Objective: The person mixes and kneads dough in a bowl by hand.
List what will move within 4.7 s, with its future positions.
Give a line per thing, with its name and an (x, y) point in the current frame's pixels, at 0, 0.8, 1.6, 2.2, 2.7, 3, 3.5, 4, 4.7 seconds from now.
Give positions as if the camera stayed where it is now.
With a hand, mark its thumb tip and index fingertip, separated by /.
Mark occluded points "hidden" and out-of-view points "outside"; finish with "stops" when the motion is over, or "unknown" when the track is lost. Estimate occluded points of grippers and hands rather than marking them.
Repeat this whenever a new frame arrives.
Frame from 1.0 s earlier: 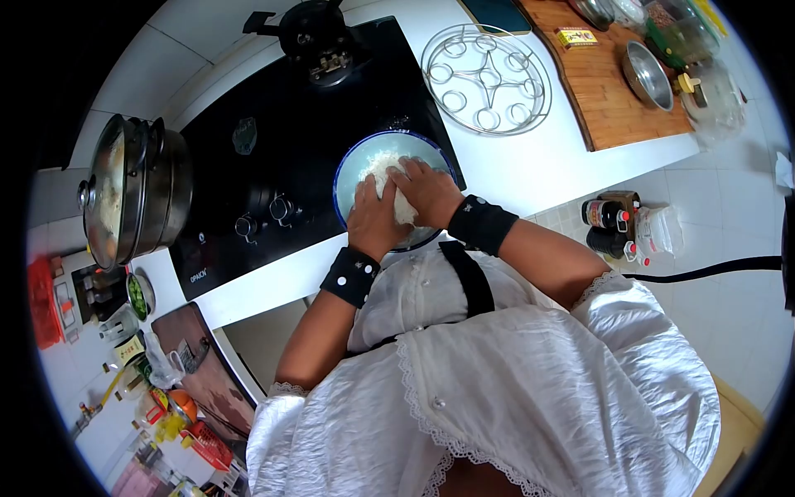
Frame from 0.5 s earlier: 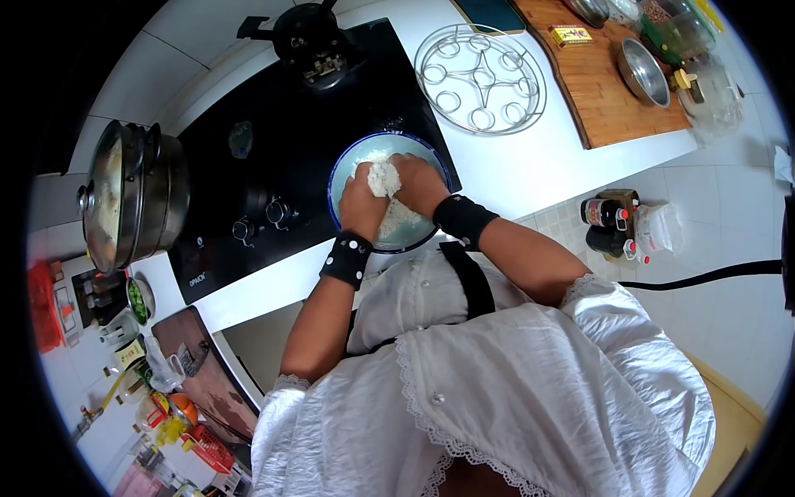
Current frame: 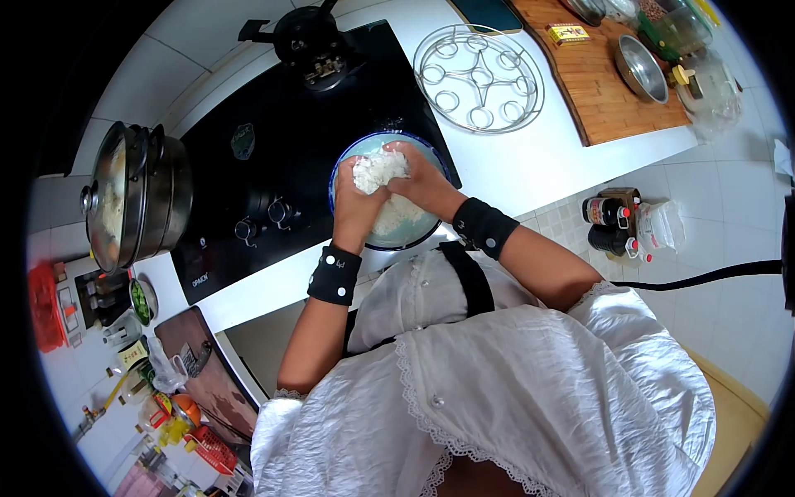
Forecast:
white crumbly dough: (384, 181) (390, 196) (388, 190) (384, 186) (388, 190) (388, 185) (390, 193) (382, 179) (386, 182)
left hand: (384, 187)/(364, 160) (371, 170)/(369, 166) (380, 195)/(379, 171) (397, 212)/(386, 174) (377, 189)/(375, 166) (387, 190)/(383, 165) (388, 201)/(386, 173) (388, 212)/(381, 172) (390, 193)/(375, 163)
right hand: (392, 182)/(387, 151) (389, 159)/(383, 155) (395, 176)/(377, 156) (404, 193)/(388, 171) (397, 185)/(392, 162) (389, 185)/(388, 154) (397, 188)/(386, 153) (407, 189)/(391, 167) (396, 186)/(388, 153)

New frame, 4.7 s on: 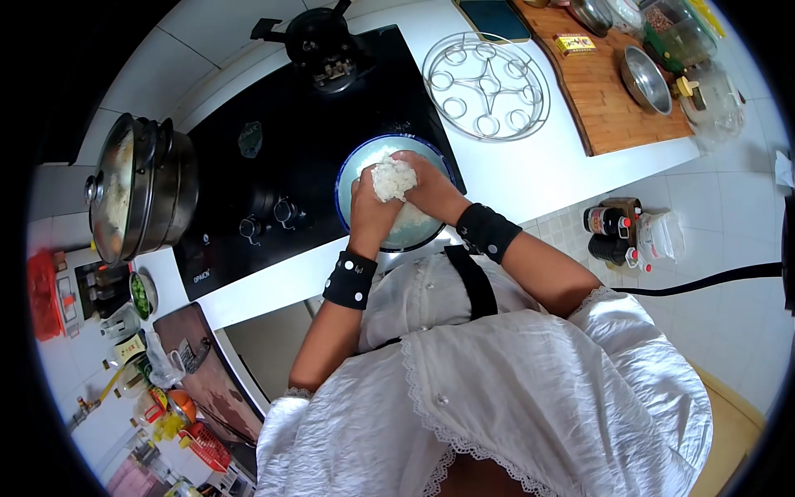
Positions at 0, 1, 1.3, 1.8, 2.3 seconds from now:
left hand: (397, 196)/(383, 166) (393, 186)/(382, 160) (398, 201)/(390, 175) (393, 219)/(393, 178) (382, 192)/(379, 171)
right hand: (403, 189)/(397, 157) (395, 177)/(390, 157) (401, 189)/(388, 165) (408, 198)/(389, 174) (402, 183)/(394, 163)

